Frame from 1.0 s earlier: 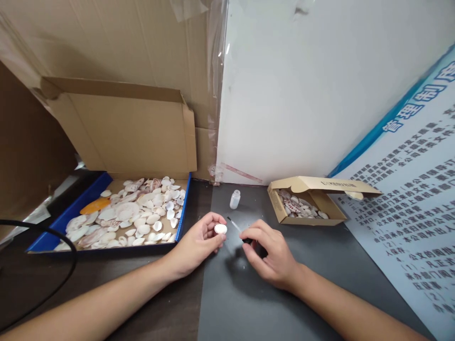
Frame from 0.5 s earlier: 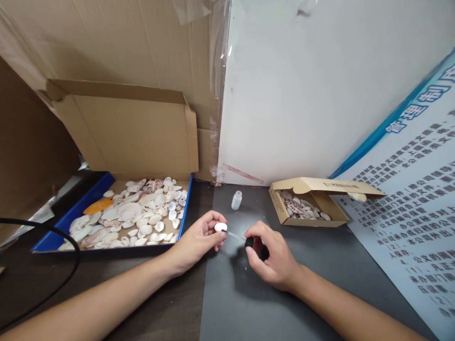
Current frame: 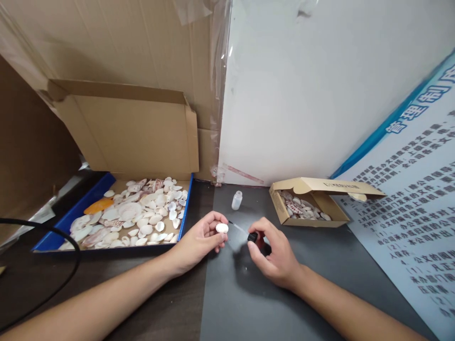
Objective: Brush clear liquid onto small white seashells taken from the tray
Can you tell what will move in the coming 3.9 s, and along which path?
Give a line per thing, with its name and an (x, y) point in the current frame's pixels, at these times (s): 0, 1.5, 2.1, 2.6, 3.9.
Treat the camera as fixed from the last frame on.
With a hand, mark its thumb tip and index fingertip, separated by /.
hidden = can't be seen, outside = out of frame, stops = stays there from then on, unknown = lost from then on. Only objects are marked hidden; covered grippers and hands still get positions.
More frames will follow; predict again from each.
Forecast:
small white seashell: (222, 228) (224, 231) (226, 232) (225, 234) (227, 246)
left hand: (233, 232)/(226, 226) (233, 237)/(229, 230) (232, 239)/(229, 226) (230, 240)/(228, 225) (234, 250)/(233, 248)
right hand: (251, 244)/(249, 239) (253, 245)/(249, 240) (252, 248)/(248, 243) (252, 242)/(248, 236) (258, 231)/(252, 227)

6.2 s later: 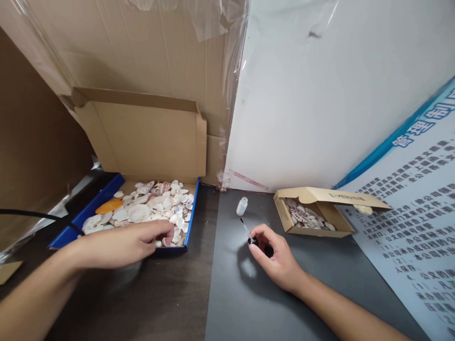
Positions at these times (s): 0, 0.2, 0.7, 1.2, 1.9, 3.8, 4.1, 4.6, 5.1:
small white seashell: hidden hidden hidden (160, 210) (155, 211) (170, 221) (170, 219) (211, 246) (229, 222)
brush with black cap handle: (250, 238) (249, 238) (250, 238) (249, 239) (249, 239) (249, 240) (249, 240) (250, 238) (261, 227)
right hand: (251, 246)/(251, 242) (251, 246)/(251, 243) (251, 246)/(250, 243) (251, 246)/(250, 243) (251, 247)/(250, 244) (250, 247)/(249, 245) (250, 247)/(249, 245) (251, 245)/(250, 243) (263, 231)/(257, 227)

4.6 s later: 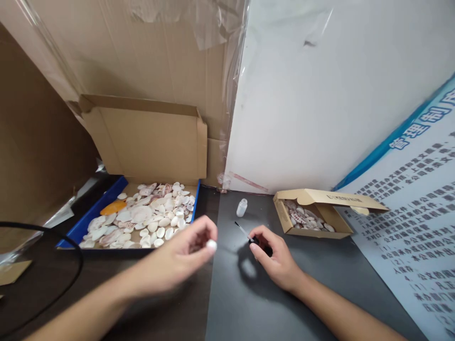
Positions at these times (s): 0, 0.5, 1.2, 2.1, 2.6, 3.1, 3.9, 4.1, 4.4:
small white seashell: (211, 245) (229, 222) (231, 227) hidden hidden hidden hidden hidden hidden
brush with black cap handle: (250, 239) (260, 228) (258, 230) (262, 192) (261, 195) (255, 197) (255, 198) (256, 199) (258, 200)
small clear bottle: (242, 207) (242, 207) (242, 207) (243, 209) (246, 214) stops
left hand: (219, 243)/(213, 245) (234, 224)/(233, 221) (236, 228)/(235, 227) (245, 214)/(245, 213) (251, 217)/(246, 221) (249, 221)/(246, 227) (247, 217)/(242, 225) (246, 221)/(244, 226) (245, 221)/(243, 226)
right hand: (251, 245)/(250, 243) (262, 232)/(256, 227) (258, 235)/(255, 231) (262, 194)/(256, 193) (262, 197)/(256, 196) (258, 200)/(250, 193) (255, 200)/(252, 198) (255, 200)/(260, 203) (254, 200)/(267, 208)

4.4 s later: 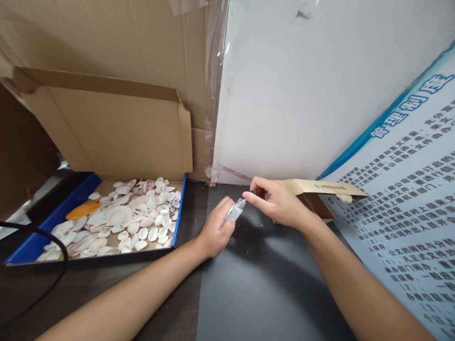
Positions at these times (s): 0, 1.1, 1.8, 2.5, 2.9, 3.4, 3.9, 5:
left hand: (235, 216)/(233, 221) (236, 214)/(232, 218) (238, 214)/(231, 211) (236, 211)/(233, 219) (240, 217)/(232, 215) (237, 217)/(229, 216) (238, 215)/(230, 216) (237, 213)/(231, 212)
right hand: (243, 194)/(256, 201) (250, 195)/(241, 188) (248, 192)/(241, 188) (248, 192)/(241, 190) (248, 190)/(244, 192) (249, 190)/(244, 192) (244, 191)/(257, 203) (249, 188)/(250, 197)

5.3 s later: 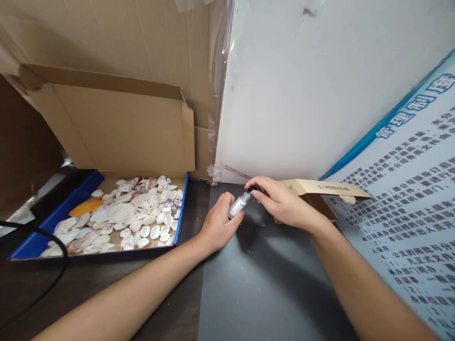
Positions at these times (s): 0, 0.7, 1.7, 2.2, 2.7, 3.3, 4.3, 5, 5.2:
small white seashell: hidden hidden hidden (217, 234) (224, 236) (224, 236) (227, 246) stops
brush with black cap handle: (251, 191) (259, 182) (262, 179) (261, 219) (255, 232) (255, 237) (252, 242) (254, 241) (256, 238)
small clear bottle: (239, 204) (238, 203) (230, 198) stops
left hand: (239, 212)/(234, 211) (239, 210)/(235, 207) (230, 205)/(230, 202) (221, 233)/(222, 234) (233, 235)/(224, 234) (231, 240)/(224, 243) (239, 251)/(225, 253) (235, 243)/(226, 250) (235, 244)/(225, 252)
right hand: (254, 191)/(245, 191) (262, 184)/(255, 181) (266, 180)/(259, 177) (267, 213)/(262, 214) (258, 234)/(255, 231) (258, 241)/(254, 236) (253, 245)/(249, 239) (256, 244)/(252, 239) (258, 242)/(254, 237)

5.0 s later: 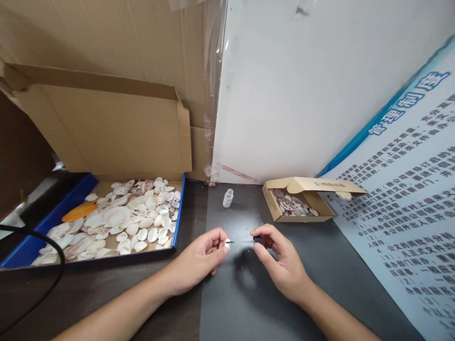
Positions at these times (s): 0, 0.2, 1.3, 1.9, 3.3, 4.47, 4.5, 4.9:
left hand: (234, 244)/(225, 250) (234, 244)/(224, 253) (232, 246)/(224, 250) (230, 243)/(224, 247) (231, 241)/(223, 247) (228, 238)/(218, 243) stops

